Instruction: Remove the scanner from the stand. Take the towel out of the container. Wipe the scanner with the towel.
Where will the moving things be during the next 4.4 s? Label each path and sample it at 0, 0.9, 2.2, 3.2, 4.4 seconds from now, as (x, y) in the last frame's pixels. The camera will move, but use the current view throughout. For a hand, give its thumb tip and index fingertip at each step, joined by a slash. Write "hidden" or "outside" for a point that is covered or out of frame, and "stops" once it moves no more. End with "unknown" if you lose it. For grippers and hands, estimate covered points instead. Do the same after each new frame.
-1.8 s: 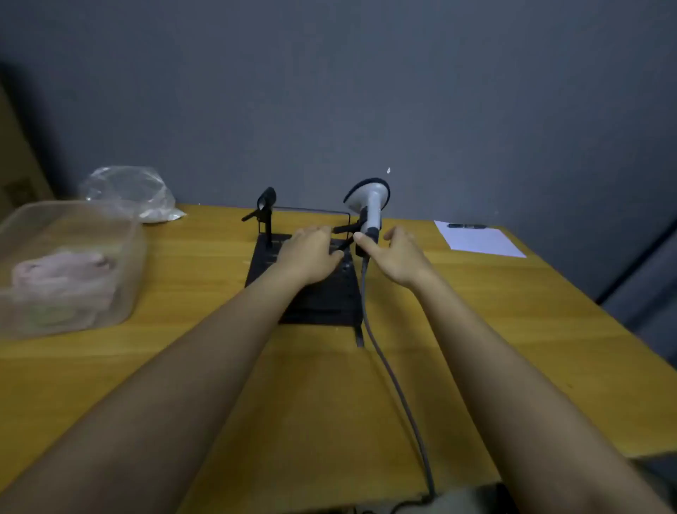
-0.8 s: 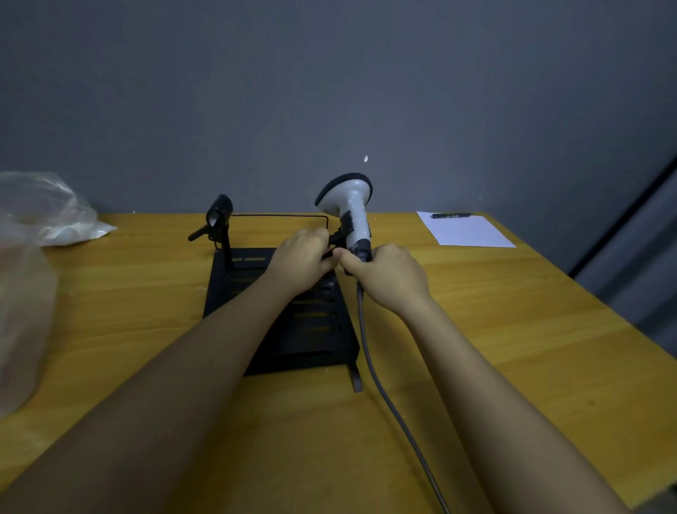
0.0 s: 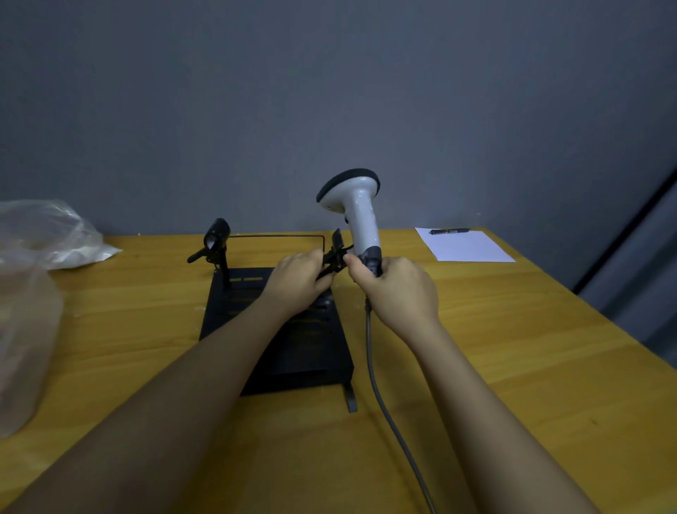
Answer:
grey corded barcode scanner: (360, 214) (305, 246) (4, 285) (295, 307) (280, 310)
pink towel: outside outside outside (145, 428) outside
left hand: (333, 268)/(320, 269) (227, 321)/(206, 277) outside (72, 341)/(69, 348) (212, 380)/(226, 339)
right hand: (346, 252)/(373, 291) (300, 309)/(340, 352) (35, 332)/(96, 366) (312, 370)/(395, 410) (301, 367)/(344, 415)

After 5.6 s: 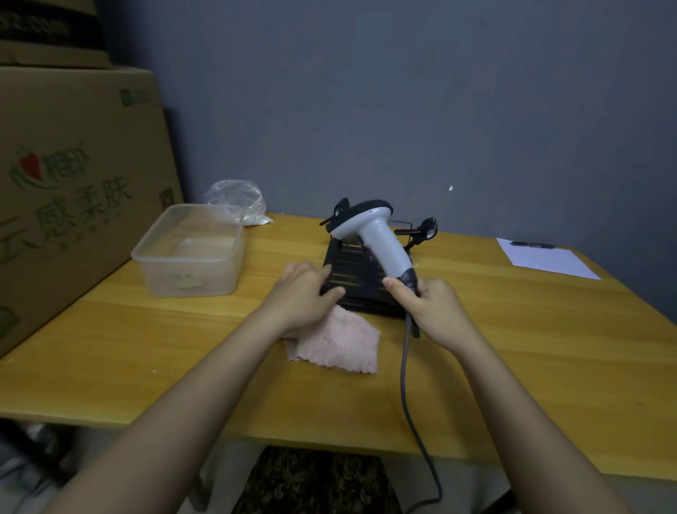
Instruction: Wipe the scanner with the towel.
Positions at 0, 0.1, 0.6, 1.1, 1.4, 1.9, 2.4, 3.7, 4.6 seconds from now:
grey corded barcode scanner: (380, 238) (381, 242) (375, 262) (369, 291) (366, 301) (361, 299) (367, 261) (314, 265) (343, 265)
pink towel: (336, 339) (337, 341) (328, 305) (347, 311) (342, 332) (344, 344) (353, 338) (319, 358) (371, 285)
left hand: (343, 284)/(337, 265) (337, 303)/(328, 292) (329, 233)/(325, 238) (360, 277)/(368, 261) (353, 288)/(366, 267) (361, 287)/(370, 277) (362, 305)/(371, 288) (315, 280)/(328, 283) (343, 290)/(357, 287)
right hand: (385, 278)/(420, 304) (387, 282)/(422, 309) (383, 305)/(421, 325) (370, 320)/(413, 334) (364, 329)/(405, 340) (366, 327)/(407, 338) (379, 308)/(415, 335) (339, 357)/(355, 354) (369, 289)/(362, 271)

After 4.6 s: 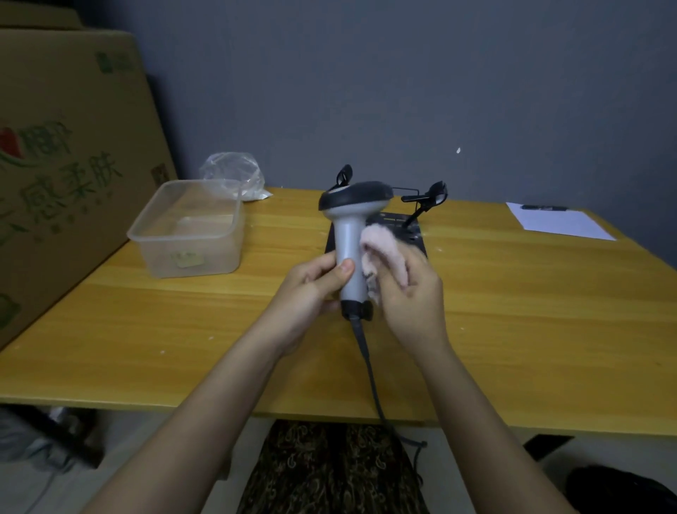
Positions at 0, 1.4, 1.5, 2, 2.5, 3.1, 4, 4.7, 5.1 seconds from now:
grey corded barcode scanner: (350, 235) (331, 237) (331, 233) (333, 226) (346, 216) (347, 208) (337, 212) (358, 216) (356, 204)
pink towel: (382, 254) (379, 296) (381, 289) (367, 280) (378, 299) (376, 294) (363, 274) (384, 259) (387, 283)
left hand: (352, 262)/(366, 258) (352, 250)/(354, 260) (355, 249)/(358, 257) (359, 242)/(361, 246) (355, 239)/(363, 237) (348, 237)/(363, 232) (343, 242)/(340, 232) (364, 245)/(362, 230) (361, 235)/(362, 218)
right hand: (379, 259)/(371, 241) (372, 282)/(370, 274) (379, 273)/(379, 259) (365, 275)/(362, 255) (376, 262)/(367, 259) (374, 264)/(372, 258) (359, 260)/(360, 262) (378, 235)/(379, 229) (379, 269)/(382, 258)

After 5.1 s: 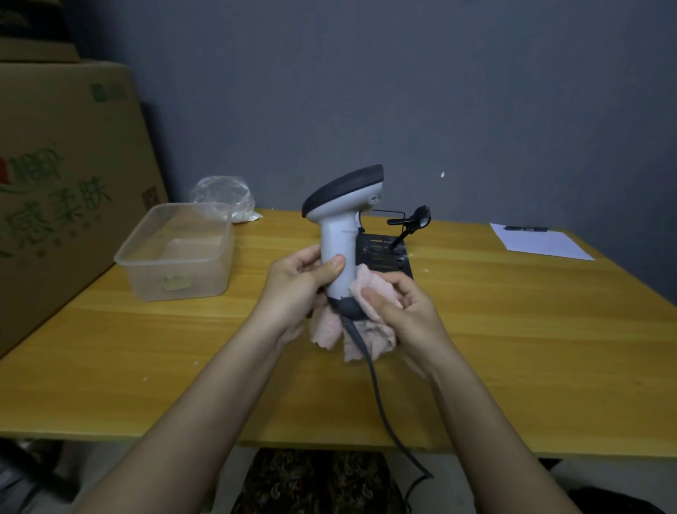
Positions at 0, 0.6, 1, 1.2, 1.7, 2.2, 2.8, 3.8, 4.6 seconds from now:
grey corded barcode scanner: (340, 230) (329, 231) (331, 236) (325, 236) (327, 236) (332, 241) (336, 233) (308, 246) (306, 246)
pink towel: (370, 307) (362, 307) (353, 295) (354, 303) (341, 311) (348, 299) (352, 298) (353, 326) (347, 317)
left hand: (344, 260)/(346, 243) (334, 258)/(334, 246) (341, 260)/(331, 253) (334, 264)/(327, 254) (327, 257)/(322, 248) (330, 260)/(323, 250) (332, 259)/(344, 249) (317, 264)/(326, 262) (323, 262)/(325, 268)
right hand: (361, 294)/(365, 283) (352, 284)/(344, 290) (334, 294)/(348, 272) (341, 292)/(336, 280) (345, 302)/(332, 291) (342, 285)/(334, 283) (334, 293)/(353, 280) (350, 303)/(339, 287) (338, 310)/(328, 301)

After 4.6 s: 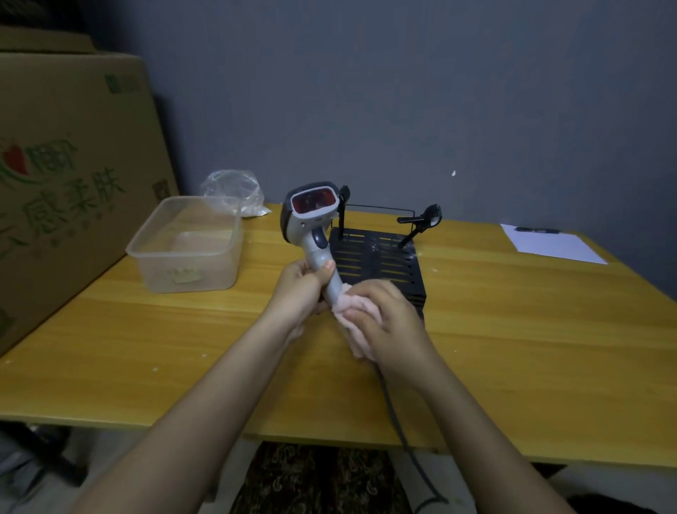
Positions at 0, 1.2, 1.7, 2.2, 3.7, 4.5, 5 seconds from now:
grey corded barcode scanner: (316, 243) (328, 267) (321, 264) (324, 265) (326, 265) (330, 252) (326, 252)
pink towel: (357, 315) (385, 256) (352, 248) (367, 244) (391, 221) (397, 211) (381, 227)
left hand: (333, 259)/(335, 265) (348, 281)/(332, 263) (338, 276)/(324, 262) (337, 278)/(323, 262) (342, 276)/(327, 262) (343, 264)/(326, 249) (343, 267)/(329, 253)
right hand: (348, 308)/(338, 299) (371, 215)/(376, 212) (351, 225)/(353, 221) (359, 220)/(364, 216) (380, 212)/(387, 207) (396, 211)/(403, 211) (371, 223)/(361, 212)

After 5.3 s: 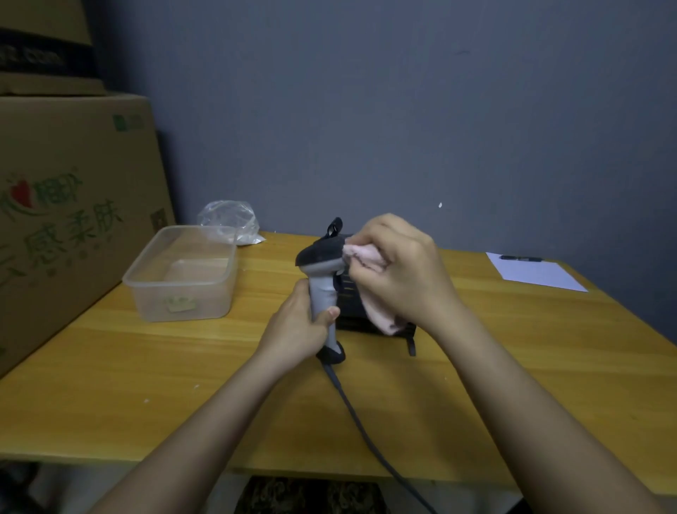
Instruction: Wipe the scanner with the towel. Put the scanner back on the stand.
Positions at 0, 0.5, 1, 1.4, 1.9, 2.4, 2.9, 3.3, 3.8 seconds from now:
grey corded barcode scanner: (322, 285) (323, 269) (365, 251) (443, 214) (445, 222) (431, 225) (424, 234) stops
pink towel: (369, 273) (395, 304) (403, 381) (458, 320) (459, 296) (452, 298) (451, 309) (466, 295) (254, 222)
left hand: (337, 300)/(324, 281) (341, 287)/(324, 274) (400, 268)/(356, 258) (423, 220)/(422, 232) (415, 266)/(400, 260) (412, 258)/(404, 258) (412, 261)/(403, 259) (405, 258)/(393, 243) (190, 217)/(192, 226)
right hand: (361, 253)/(361, 248) (390, 276)/(391, 270) (357, 314)/(388, 299) (443, 253)/(457, 270) (450, 242)/(443, 261) (434, 243)/(437, 262) (425, 254)/(429, 270) (441, 221)/(453, 232) (250, 169)/(247, 168)

